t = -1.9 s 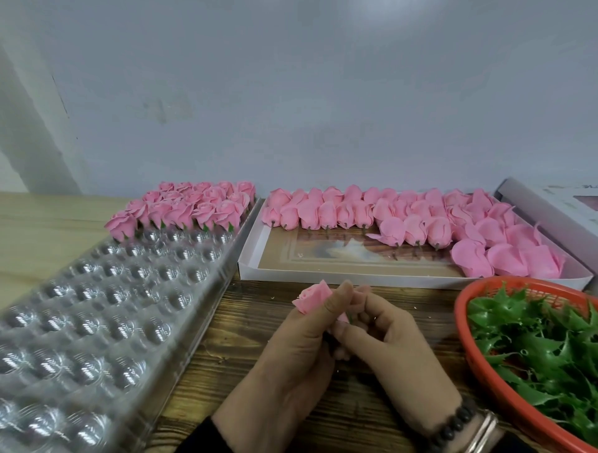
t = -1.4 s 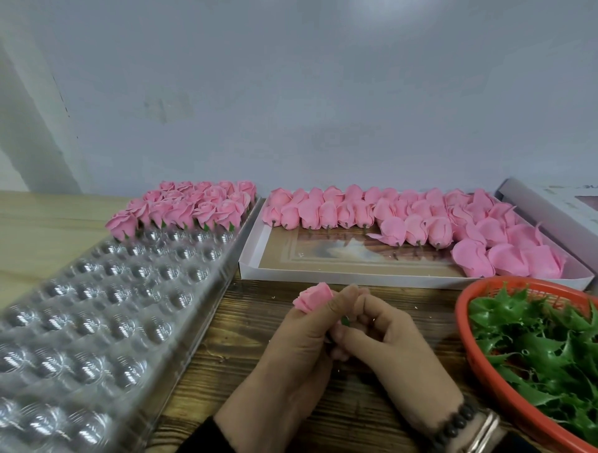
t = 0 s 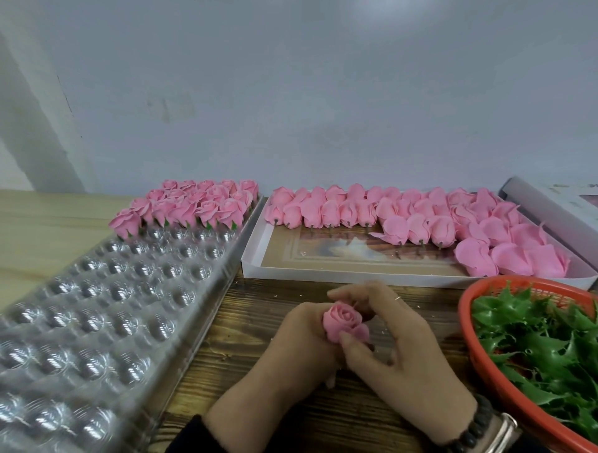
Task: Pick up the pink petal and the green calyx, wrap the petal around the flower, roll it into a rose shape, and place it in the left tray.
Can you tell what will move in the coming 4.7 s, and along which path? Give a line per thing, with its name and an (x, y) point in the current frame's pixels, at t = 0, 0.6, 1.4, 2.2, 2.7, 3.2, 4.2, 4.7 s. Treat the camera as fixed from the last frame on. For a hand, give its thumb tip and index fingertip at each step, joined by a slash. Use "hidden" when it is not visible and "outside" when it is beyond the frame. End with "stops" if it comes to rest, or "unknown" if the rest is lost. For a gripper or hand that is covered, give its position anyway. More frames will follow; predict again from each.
pink rose with green calyx: (344, 323) (340, 317) (371, 332) (366, 329) stops
left hand: (361, 345)/(369, 343) (380, 349)/(395, 323) (384, 336)/(406, 320) (367, 327)/(372, 290) (387, 322)/(390, 333) (380, 340)/(401, 337) (398, 350)/(402, 355) (369, 329)/(380, 291)
right hand: (340, 339)/(323, 303) (346, 317)/(343, 300) (338, 320)/(317, 305) (346, 306)/(314, 304) (376, 293)/(338, 282) (338, 328)/(298, 301) (343, 322)/(340, 261) (333, 317)/(301, 313)

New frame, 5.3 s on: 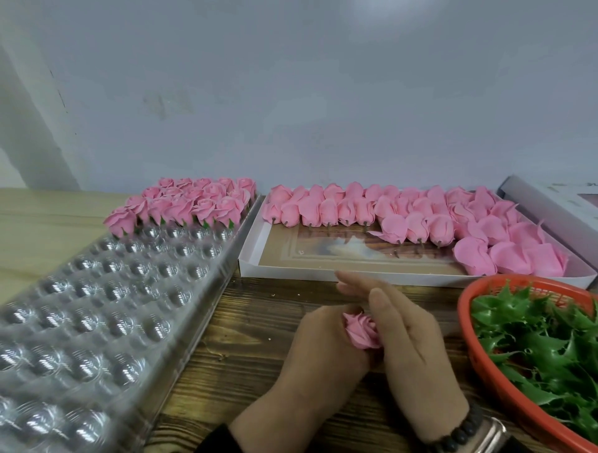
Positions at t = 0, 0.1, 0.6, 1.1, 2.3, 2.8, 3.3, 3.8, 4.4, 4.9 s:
pink rose with green calyx: (363, 330) hidden hidden hidden (311, 298) (330, 294) (324, 296) (318, 285) (142, 198) (153, 213)
left hand: (388, 330)/(388, 340) (378, 328)/(387, 328) (378, 344)/(395, 353) (376, 320)/(401, 320) (347, 280)/(358, 264) (379, 290)/(365, 273) (356, 307)/(346, 295) (340, 290)/(337, 282) (162, 202)/(148, 194) (155, 225)/(148, 215)
right hand: (370, 293)/(337, 277) (349, 304)/(316, 293) (337, 322)/(301, 298) (342, 308)/(312, 298) (327, 327)/(330, 297) (332, 322)/(343, 301) (328, 330)/(338, 309) (335, 319)/(337, 290) (342, 310)/(337, 298) (345, 318)/(332, 302)

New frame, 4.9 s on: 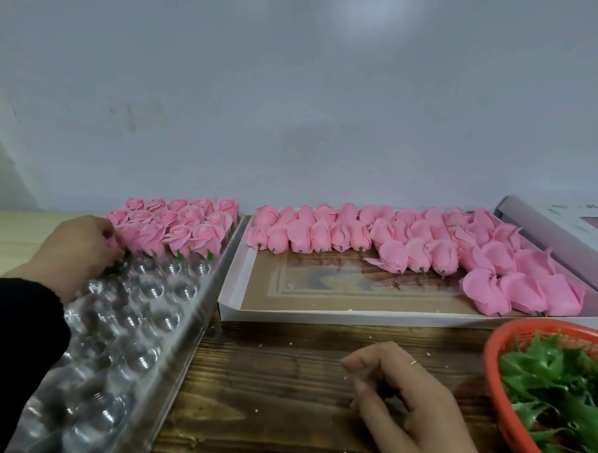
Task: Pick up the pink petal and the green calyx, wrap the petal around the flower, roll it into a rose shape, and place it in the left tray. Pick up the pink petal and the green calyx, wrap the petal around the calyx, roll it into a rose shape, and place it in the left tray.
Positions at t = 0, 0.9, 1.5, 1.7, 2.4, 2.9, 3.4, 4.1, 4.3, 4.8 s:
pink rose with green calyx: (116, 242) (116, 242) (103, 257) stops
pink rosebud with loose petal: (392, 257) (392, 257) (392, 257) (392, 257) (392, 257) (396, 260) (338, 322) (356, 373) (369, 369) (376, 372)
left hand: (118, 256)/(110, 245) (119, 261)/(110, 250) (217, 226)/(212, 231) (280, 243)/(276, 247) (393, 257)/(379, 261) (393, 248)/(385, 258) (352, 334)/(355, 326) (365, 367)/(369, 362) (373, 371)/(377, 381) (398, 411)/(358, 354)
right hand: (352, 388)/(336, 372) (349, 393)/(329, 368) (346, 392)/(337, 403) (351, 388)/(340, 395) (368, 371)/(352, 355) (377, 370)/(363, 355) (379, 339)/(356, 347) (368, 365)/(337, 322) (351, 366)/(339, 330) (367, 349)/(348, 347)

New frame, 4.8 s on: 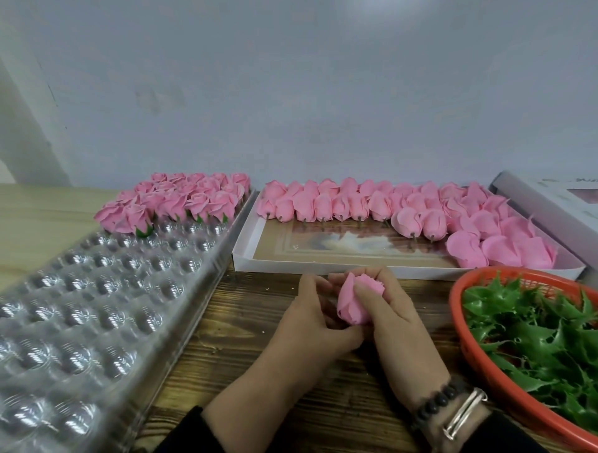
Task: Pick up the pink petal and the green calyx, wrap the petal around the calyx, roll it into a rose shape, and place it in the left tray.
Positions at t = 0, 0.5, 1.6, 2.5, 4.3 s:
pink rosebud with loose petal: (359, 298) hidden (308, 294) (297, 285) (336, 305)
left hand: (375, 327)/(346, 287) (368, 321)/(371, 301) (342, 276)/(338, 304) (340, 280)/(328, 291) (341, 303)/(330, 296)
right hand: (352, 282)/(337, 281) (323, 293)/(300, 274) (304, 318)/(313, 298) (312, 311)/(309, 311) (332, 311)/(327, 285)

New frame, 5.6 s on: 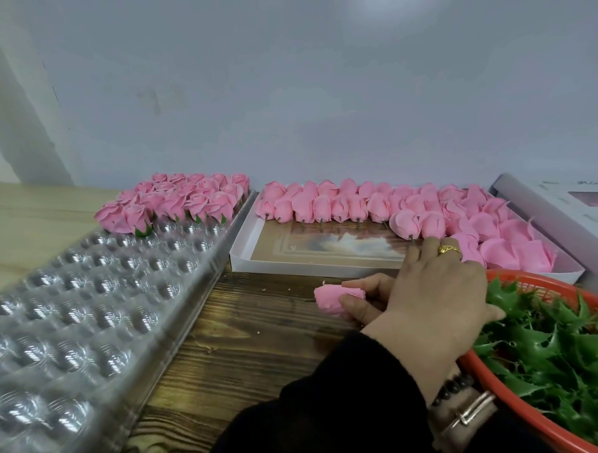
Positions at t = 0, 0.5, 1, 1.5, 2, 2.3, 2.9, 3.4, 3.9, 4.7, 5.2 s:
pink rosebud with loose petal: hidden hidden (344, 300) (343, 284) (329, 296) (333, 295) (324, 298) (333, 295) (341, 291) (319, 313) (294, 292)
green plastic calyx: hidden hidden (313, 269) (284, 293) (304, 295) (303, 296) (298, 294) (306, 296) (319, 289) (320, 303) (321, 314)

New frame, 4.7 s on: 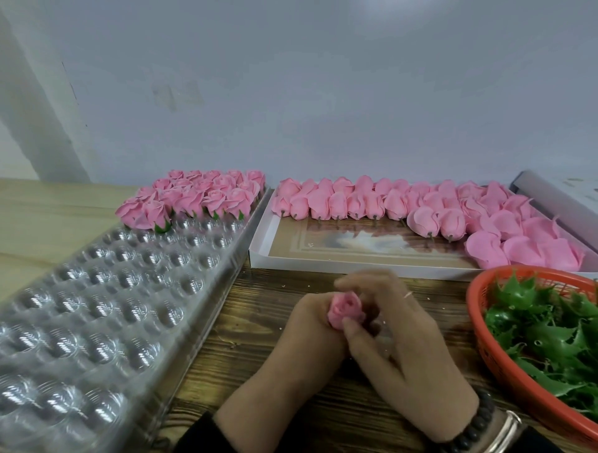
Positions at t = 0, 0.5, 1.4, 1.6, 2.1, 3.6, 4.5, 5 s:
pink rosebud with loose petal: (346, 310) (318, 289) (324, 285) (336, 297) (351, 312) (368, 329) (350, 308) (370, 319)
left hand: (371, 323)/(377, 335) (354, 275)/(365, 268) (363, 286)/(363, 291) (362, 305)/(354, 307) (374, 323)/(346, 230) (399, 344)/(402, 340) (381, 315)/(384, 319) (384, 327)/(399, 335)
right hand: (348, 312)/(333, 289) (328, 326)/(344, 299) (343, 307)/(340, 295) (342, 303)/(348, 276) (331, 332)/(326, 290) (374, 279)/(341, 275) (358, 295)/(342, 262) (332, 317)/(317, 295)

